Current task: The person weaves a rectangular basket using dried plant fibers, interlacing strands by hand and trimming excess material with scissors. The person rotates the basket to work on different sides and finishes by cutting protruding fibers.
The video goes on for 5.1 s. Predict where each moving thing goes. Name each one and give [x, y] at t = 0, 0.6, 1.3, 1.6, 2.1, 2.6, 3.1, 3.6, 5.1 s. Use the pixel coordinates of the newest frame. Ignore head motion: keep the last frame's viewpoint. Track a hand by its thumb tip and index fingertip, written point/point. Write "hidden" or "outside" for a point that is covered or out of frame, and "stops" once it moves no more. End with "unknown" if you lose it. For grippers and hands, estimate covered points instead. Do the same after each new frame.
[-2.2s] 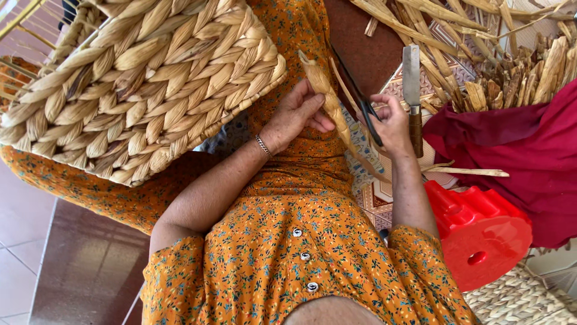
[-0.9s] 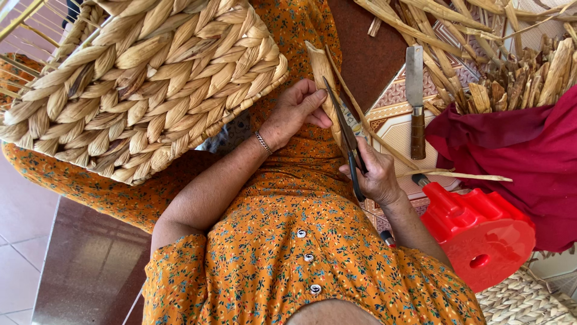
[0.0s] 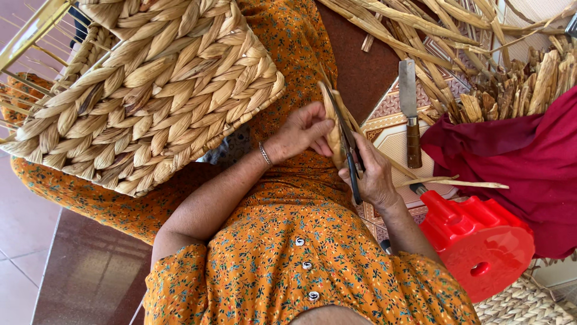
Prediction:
woven rectangular basket: [147, 93] [147, 93] [147, 93] [147, 93] [147, 93] [147, 93] [178, 37] [177, 34] [107, 62]
black-handled scissors: [348, 149] [384, 91] stops
long dried fiber strand: [336, 140] [335, 129] [359, 119] [351, 131] [337, 137] [267, 160] outside outside [12, 68]
left hand: [329, 118]/[327, 120] [313, 96]/[315, 87] [327, 120]/[328, 105] [330, 134]/[332, 118] [321, 154]/[318, 131] [255, 175]/[224, 172] [85, 59]/[88, 57] [88, 47]/[100, 62] [2, 185]/[23, 180]
right hand: [336, 168]/[351, 131] [379, 114]/[399, 92] [365, 120]/[363, 117] [358, 133]/[359, 123] [342, 141]/[341, 129] [282, 161]/[272, 146] outside outside [58, 23]/outside

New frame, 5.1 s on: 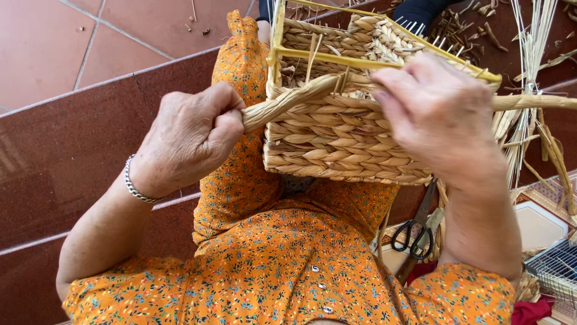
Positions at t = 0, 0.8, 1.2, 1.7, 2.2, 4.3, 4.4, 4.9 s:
woven rectangular basket: [361, 110] [356, 101] [366, 97] [357, 92] [352, 96] [357, 98] [358, 98] [354, 95]
long dried fiber strand: [341, 83] [336, 76] [331, 77] [316, 79] [294, 71] [299, 51] [298, 50] [276, 57]
left hand: [234, 109]/[237, 114] [143, 129]/[159, 135] [157, 75]/[159, 54] [302, 103]/[310, 76] [274, 74]/[277, 42] outside [235, 2]/outside [237, 34]/[236, 29]
right hand: [373, 86]/[389, 82] [362, 71]/[387, 65] [336, 136]/[339, 122] [318, 121]/[319, 106] [320, 71]/[318, 57] [322, 57]/[307, 40] [327, 53]/[309, 39] [314, 72]/[299, 52]

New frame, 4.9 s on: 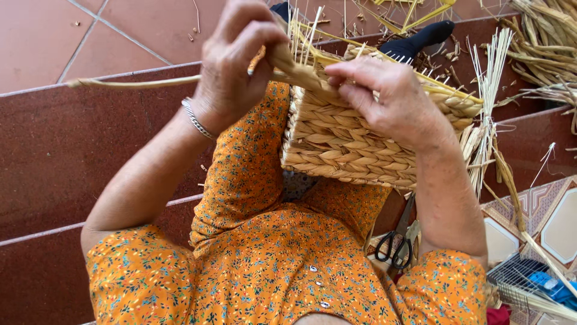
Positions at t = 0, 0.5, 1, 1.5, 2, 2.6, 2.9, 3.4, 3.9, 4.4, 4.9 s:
woven rectangular basket: [370, 122] [364, 124] [360, 123] [360, 123] [358, 122] [359, 121] [361, 123] [361, 117] [366, 119] [371, 120] [373, 113]
long dried fiber strand: [307, 77] [310, 86] [322, 97] [329, 97] [325, 90] [282, 81] [295, 90] [283, 96] [296, 89] [301, 88] [296, 83]
left hand: [273, 51]/[276, 47] [309, 113]/[317, 94] [303, 105]/[316, 73] [305, 92]/[311, 87] [297, 83]/[290, 88] [214, 68]/[217, 46] [288, 76]/[285, 67] [277, 119]/[275, 87] [286, 83]/[284, 82] [298, 77]/[291, 72] [279, 74]/[272, 70]
right hand: [338, 96]/[329, 76] [321, 112]/[326, 81] [316, 107]/[334, 83] [324, 94]/[344, 99] [328, 95]/[342, 82] [409, 82]/[402, 78] [361, 94]/[361, 87] [380, 86]/[386, 85] [371, 88]/[370, 81] [390, 76]/[389, 71] [368, 87]/[369, 84]

